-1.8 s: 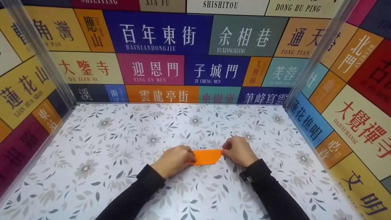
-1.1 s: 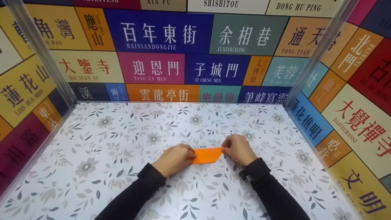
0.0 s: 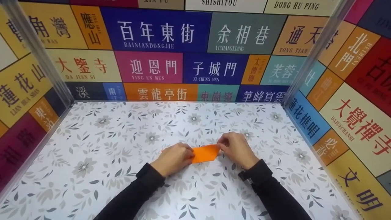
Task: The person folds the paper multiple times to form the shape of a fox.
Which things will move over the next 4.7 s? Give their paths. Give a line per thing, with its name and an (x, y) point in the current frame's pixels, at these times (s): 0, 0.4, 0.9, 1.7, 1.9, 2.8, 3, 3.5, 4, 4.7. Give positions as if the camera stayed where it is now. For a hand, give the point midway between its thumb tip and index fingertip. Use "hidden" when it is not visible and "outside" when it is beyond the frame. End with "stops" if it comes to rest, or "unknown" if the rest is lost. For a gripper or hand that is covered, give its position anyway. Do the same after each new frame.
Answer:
right hand: (221, 142) (219, 147) (216, 157) (210, 164) (210, 166) (207, 169) stops

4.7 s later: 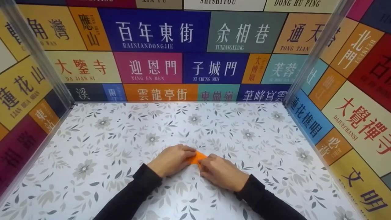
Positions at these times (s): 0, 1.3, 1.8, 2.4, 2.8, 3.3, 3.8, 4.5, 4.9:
right hand: (205, 170) (204, 170) (205, 170) (204, 170) (204, 171) (207, 158) (207, 148) (203, 148) (203, 147)

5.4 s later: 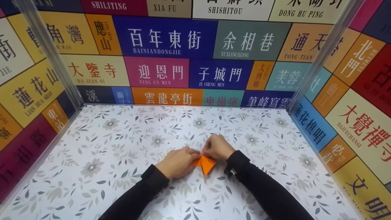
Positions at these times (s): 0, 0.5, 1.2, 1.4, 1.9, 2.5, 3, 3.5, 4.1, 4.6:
right hand: (208, 150) (208, 151) (211, 152) (213, 154) (217, 157) (220, 158) (224, 161) (223, 161) (223, 161) (217, 157)

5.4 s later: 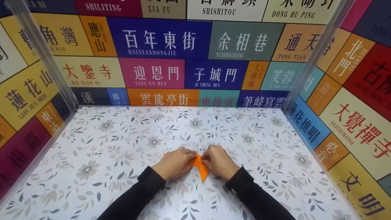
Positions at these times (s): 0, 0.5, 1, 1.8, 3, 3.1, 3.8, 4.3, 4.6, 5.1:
orange origami paper: (200, 165) (199, 163) (192, 160) (192, 160) (192, 160) (192, 160) (197, 162) (199, 164) stops
left hand: (199, 157) (195, 156) (178, 153) (176, 154) (180, 148) (181, 148) (190, 156) (194, 161) (196, 161) (200, 165)

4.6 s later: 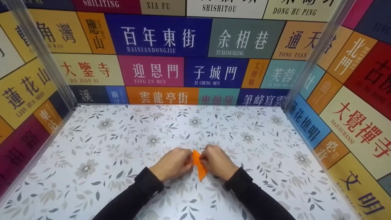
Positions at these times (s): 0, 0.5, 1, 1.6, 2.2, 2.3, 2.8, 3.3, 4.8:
left hand: (195, 160) (200, 164) (197, 162) (195, 161) (196, 161) (196, 161) (198, 163) (197, 163) (194, 152)

